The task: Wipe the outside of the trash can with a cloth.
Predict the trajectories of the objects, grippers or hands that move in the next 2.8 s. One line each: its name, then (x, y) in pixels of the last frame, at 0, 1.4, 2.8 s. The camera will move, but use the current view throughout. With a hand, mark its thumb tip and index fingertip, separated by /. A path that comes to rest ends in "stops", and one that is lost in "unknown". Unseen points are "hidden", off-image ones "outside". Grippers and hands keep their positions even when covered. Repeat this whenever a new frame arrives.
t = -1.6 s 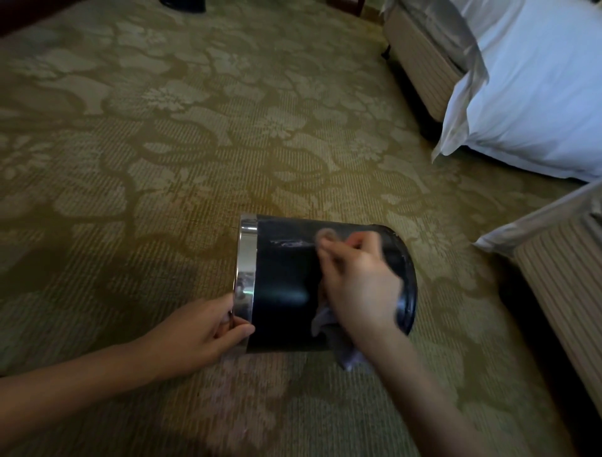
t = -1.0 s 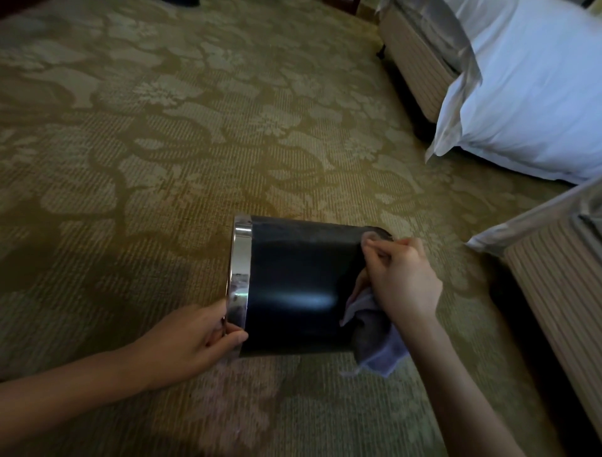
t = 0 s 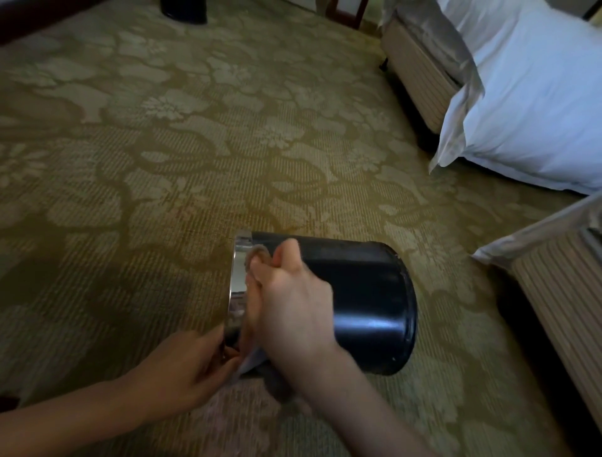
black trash can with chrome rim: (325, 303) (315, 333) (323, 379)
purple cleaning cloth: (262, 363) (402, 382) (437, 429)
left hand: (246, 363)/(247, 350) (255, 330)/(253, 346) (249, 431)/(212, 434)
right hand: (258, 276)/(261, 277) (389, 287)/(383, 287) (410, 322)/(406, 318)

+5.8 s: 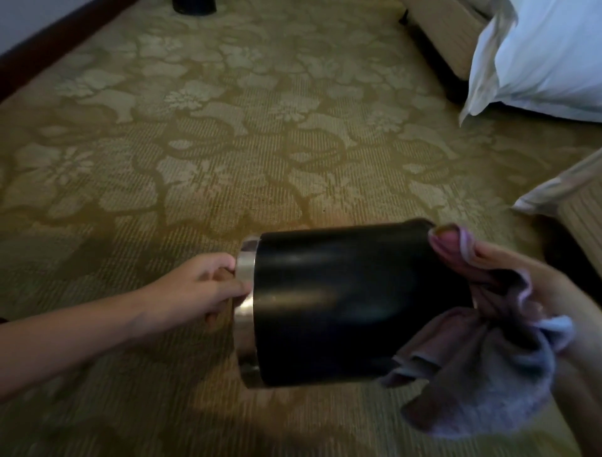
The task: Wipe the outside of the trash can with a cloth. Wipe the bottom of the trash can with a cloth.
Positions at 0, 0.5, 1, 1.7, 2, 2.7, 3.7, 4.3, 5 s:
purple cleaning cloth: hidden hidden (408, 315) (450, 326) (431, 351) (379, 354) (434, 293) (438, 282) (432, 273)

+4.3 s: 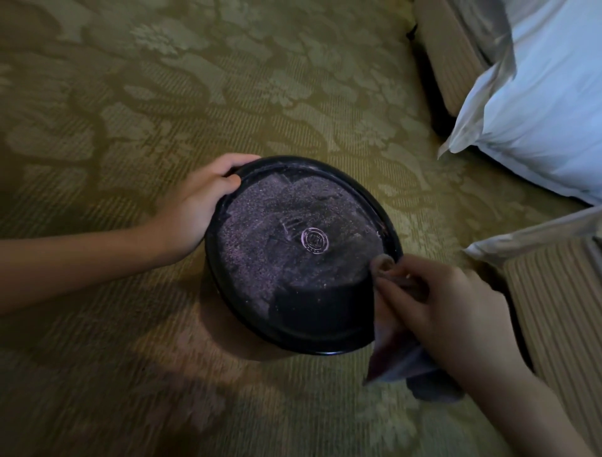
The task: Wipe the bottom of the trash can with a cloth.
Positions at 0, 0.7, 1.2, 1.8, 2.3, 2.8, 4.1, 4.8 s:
black trash can with chrome rim: (301, 258) (303, 262) (310, 270) (309, 268) (308, 269) (305, 269) (303, 271) (299, 270)
purple cleaning cloth: (403, 351) (398, 337) (333, 402) (328, 399) (330, 409) (413, 330) (363, 345) (375, 329)
right hand: (371, 283)/(389, 277) (375, 266)/(381, 266) (309, 317)/(321, 310) (310, 315)/(333, 330) (292, 332)/(316, 332) (371, 253)/(377, 252) (314, 248)/(315, 244) (348, 217)/(356, 226)

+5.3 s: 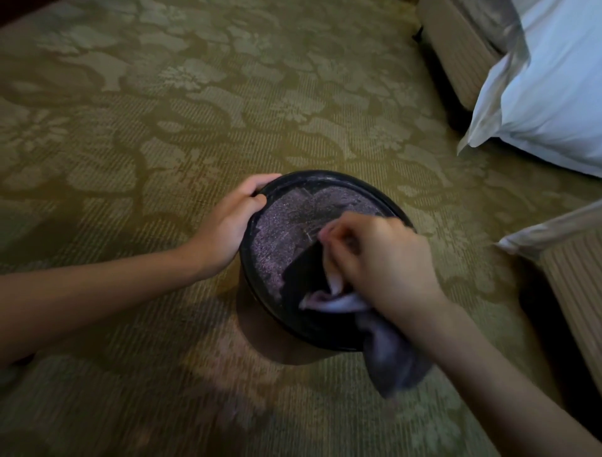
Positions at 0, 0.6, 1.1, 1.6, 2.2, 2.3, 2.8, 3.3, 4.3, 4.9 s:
purple cleaning cloth: (374, 330) (347, 349) (340, 343) (370, 376) (336, 342) (354, 361) (322, 313) (313, 306) (352, 357) (333, 295)
right hand: (328, 234)/(332, 235) (316, 311)/(310, 305) (264, 283)/(263, 267) (309, 322)/(310, 319) (260, 269)/(272, 272) (273, 294)/(286, 293) (258, 228)/(267, 229) (259, 214)/(264, 214) (285, 287)/(282, 269) (287, 206)/(288, 203)

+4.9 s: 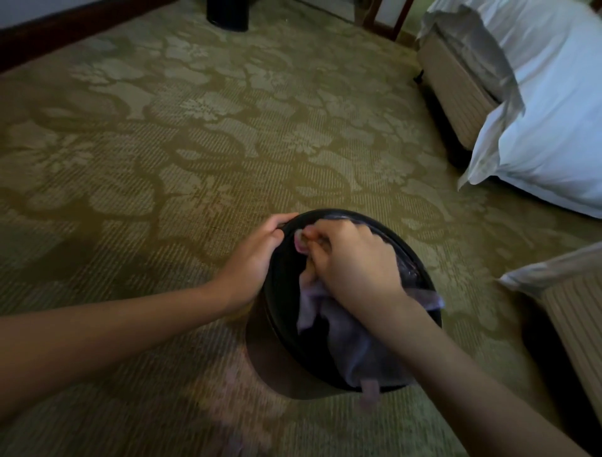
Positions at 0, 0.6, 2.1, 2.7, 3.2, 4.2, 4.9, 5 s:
purple cleaning cloth: (350, 332) (357, 313) (383, 310) (399, 342) (387, 383) (417, 338) (428, 385) (425, 381)
right hand: (309, 244)/(308, 239) (320, 220)/(321, 220) (338, 240)/(341, 223) (350, 281)/(353, 250) (358, 363)/(381, 328) (384, 302)/(395, 252) (392, 328)/(422, 313) (395, 310)/(419, 304)

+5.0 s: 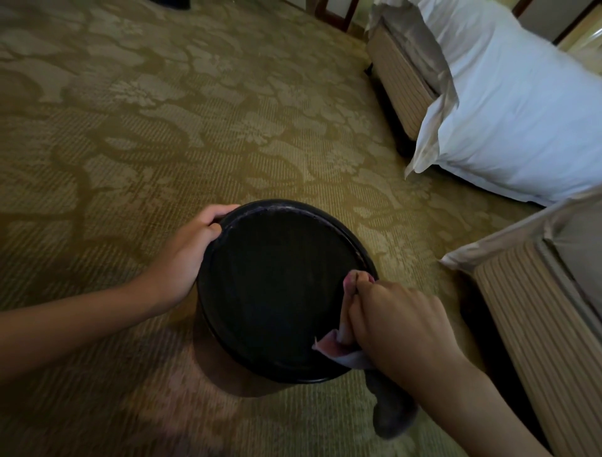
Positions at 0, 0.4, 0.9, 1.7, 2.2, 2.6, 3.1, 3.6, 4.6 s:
purple cleaning cloth: (365, 365) (353, 317) (341, 308) (322, 275) (329, 283) (295, 389) (311, 299) (348, 298) (306, 396)
right hand: (336, 298)/(359, 290) (333, 238)/(338, 235) (337, 251)/(347, 261) (225, 239)/(245, 241) (217, 295)/(224, 303) (248, 339)/(238, 338) (258, 235)/(242, 227) (326, 224)/(326, 220) (251, 298)/(242, 284)

